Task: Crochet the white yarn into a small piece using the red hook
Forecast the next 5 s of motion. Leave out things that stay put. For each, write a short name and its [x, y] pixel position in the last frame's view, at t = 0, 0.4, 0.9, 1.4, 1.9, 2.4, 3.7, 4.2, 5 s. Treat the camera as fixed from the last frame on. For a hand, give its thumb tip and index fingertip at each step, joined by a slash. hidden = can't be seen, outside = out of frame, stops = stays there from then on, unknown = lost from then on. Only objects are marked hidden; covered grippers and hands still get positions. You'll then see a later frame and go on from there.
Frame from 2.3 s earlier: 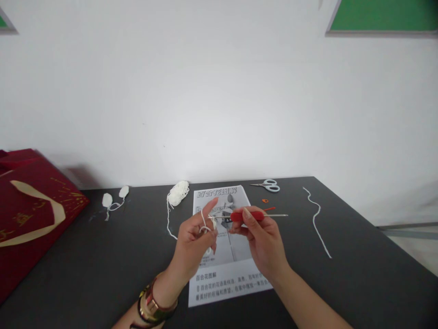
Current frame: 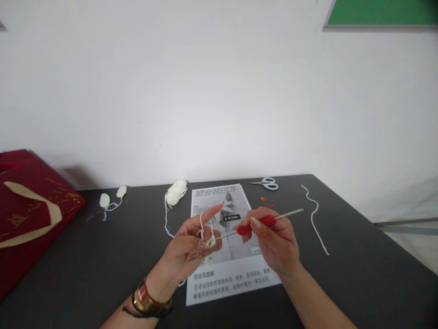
red-handled crochet hook: [256, 225] [256, 225] [257, 234] [236, 256] [229, 253] [250, 245] [240, 214] stops
white crocheted yarn piece: [210, 243] [210, 242] [208, 239] [206, 232] [204, 222] [204, 223] [208, 222] [210, 219] [212, 214]
left hand: [209, 245]/[221, 209] [209, 244]/[221, 208] [207, 236]/[218, 203] [203, 229]/[213, 197] [206, 224]/[198, 191] [204, 227]/[205, 193] [210, 226]/[213, 201] [215, 223]/[219, 207] [215, 217]/[207, 196]
right hand: [251, 219]/[245, 226] [252, 220]/[245, 226] [248, 237]/[239, 234] [230, 260]/[217, 251] [229, 261]/[212, 248] [237, 242]/[228, 235] [241, 207]/[235, 211] [243, 205]/[236, 210] [241, 208]/[235, 207]

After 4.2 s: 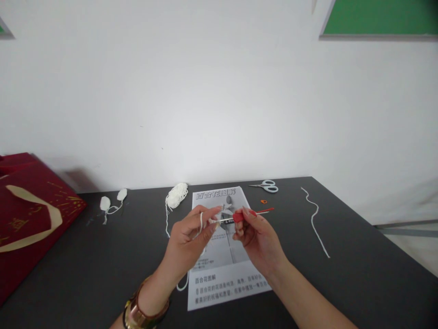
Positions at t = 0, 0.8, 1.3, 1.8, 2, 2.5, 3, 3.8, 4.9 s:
red-handled crochet hook: [244, 216] [244, 215] [244, 223] [244, 240] [247, 225] [253, 223] [256, 224] stops
white crocheted yarn piece: [211, 222] [213, 217] [209, 231] [208, 239] [203, 238] [200, 242] [194, 248] [191, 255] [196, 251]
left hand: [217, 226]/[221, 210] [217, 220]/[208, 199] [214, 216]/[207, 197] [211, 215]/[208, 197] [206, 214]/[204, 195] [203, 219]/[200, 194] [203, 228]/[203, 202] [205, 237]/[212, 211] [207, 230]/[208, 202]
right hand: [244, 208]/[237, 213] [242, 211]/[237, 210] [238, 221]/[232, 216] [237, 234]/[229, 225] [241, 225]/[236, 219] [247, 224]/[242, 219] [253, 224]/[245, 221] [255, 229]/[248, 227] [254, 225]/[248, 222]

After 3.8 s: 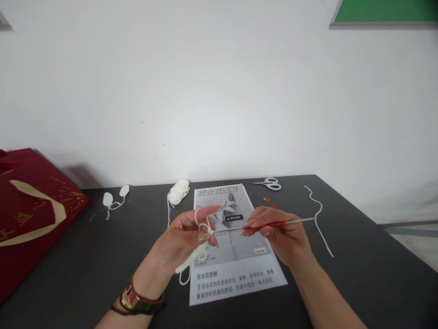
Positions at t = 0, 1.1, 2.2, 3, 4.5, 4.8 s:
red-handled crochet hook: [265, 225] [264, 222] [262, 222] [248, 215] [253, 214] [255, 215]
white crocheted yarn piece: [195, 253] [199, 249] [207, 244] [213, 238] [211, 237] [210, 240]
left hand: [208, 235]/[216, 208] [211, 228]/[211, 199] [215, 222]/[215, 197] [217, 218]/[213, 195] [214, 216]/[204, 191] [214, 218]/[205, 192]
right hand: [261, 228]/[253, 226] [260, 223]/[253, 220] [253, 224]/[246, 220] [244, 212]/[236, 213] [250, 211]/[243, 211] [251, 213]/[244, 213]

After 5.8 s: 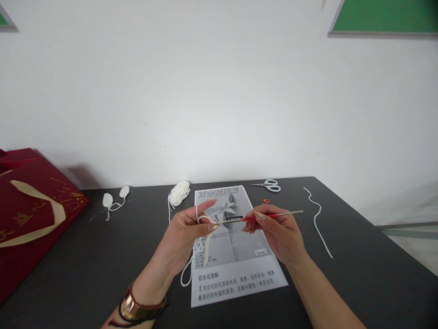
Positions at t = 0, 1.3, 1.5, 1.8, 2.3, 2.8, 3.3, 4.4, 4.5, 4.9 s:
red-handled crochet hook: [260, 217] [243, 212] [243, 212] [243, 213] [236, 219] [237, 218] [236, 218] [235, 222] stops
white crocheted yarn piece: [207, 246] [212, 234] [213, 235] [211, 236] [215, 243] [216, 242] [212, 240] stops
left hand: [217, 224]/[215, 202] [216, 217]/[216, 204] [216, 216]/[216, 205] [217, 215]/[216, 198] [225, 223]/[221, 206] stops
right hand: [256, 214]/[249, 217] [244, 206]/[236, 208] [245, 206]/[237, 207] [244, 206]/[236, 207] [238, 210]/[231, 216] [238, 211]/[231, 216] [238, 212]/[230, 215] [234, 216]/[228, 218] stops

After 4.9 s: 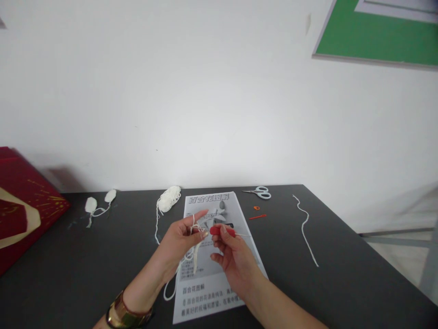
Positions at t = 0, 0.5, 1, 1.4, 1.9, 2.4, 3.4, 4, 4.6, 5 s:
red-handled crochet hook: [222, 231] [225, 230] [226, 228] [227, 228] [235, 226] [241, 226] [243, 226] [245, 235] [226, 273] [231, 254]
white crocheted yarn piece: [196, 252] [198, 252] [201, 252] [202, 255] [200, 258] [198, 260] [197, 261] [197, 259] [197, 253] [196, 247]
left hand: [210, 231]/[207, 211] [210, 231]/[206, 209] [210, 230]/[204, 208] [210, 233]/[205, 209] [211, 235]/[206, 209] [211, 235]/[205, 210] [211, 236]/[203, 209] [211, 234]/[202, 208] [204, 228]/[195, 207] [198, 225]/[184, 203]
right hand: [221, 225]/[216, 227] [225, 223]/[220, 224] [226, 222]/[222, 223] [226, 222]/[223, 223] [235, 218]/[230, 222] [240, 220]/[235, 227] [241, 218]/[237, 225] [239, 230]/[232, 235] [218, 267]/[205, 253] [220, 250]/[211, 243]

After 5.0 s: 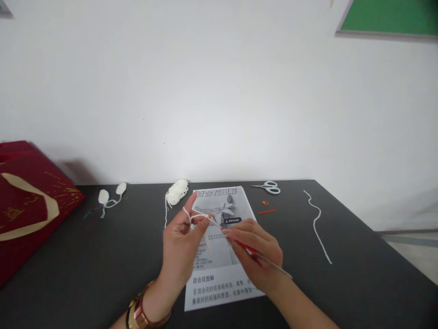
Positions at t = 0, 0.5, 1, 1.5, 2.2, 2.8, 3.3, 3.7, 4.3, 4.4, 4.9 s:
red-handled crochet hook: [245, 246] [235, 256] [259, 234] [265, 226] [258, 217] [248, 216] stops
white crocheted yarn piece: [207, 239] [206, 232] [205, 238] [201, 252] [216, 233] [215, 225] [216, 249] [213, 246] [220, 239] [217, 241] [216, 240]
left hand: [210, 216]/[194, 194] [208, 218]/[196, 193] [213, 217]/[204, 192] [219, 235]/[220, 205] [221, 240]/[226, 217] [221, 228]/[222, 205] [216, 217]/[217, 203] [215, 219]/[214, 200] [214, 219]/[213, 200] [215, 221]/[213, 200] [221, 219]/[208, 194]
right hand: [233, 241]/[225, 234] [233, 256]/[218, 243] [244, 233]/[237, 229] [256, 226]/[250, 228] [256, 210]/[250, 217] [246, 209]/[241, 216] [243, 211]/[239, 216] [244, 211]/[238, 214] [247, 209]/[242, 212] [247, 210]/[242, 212] [245, 211]/[238, 212]

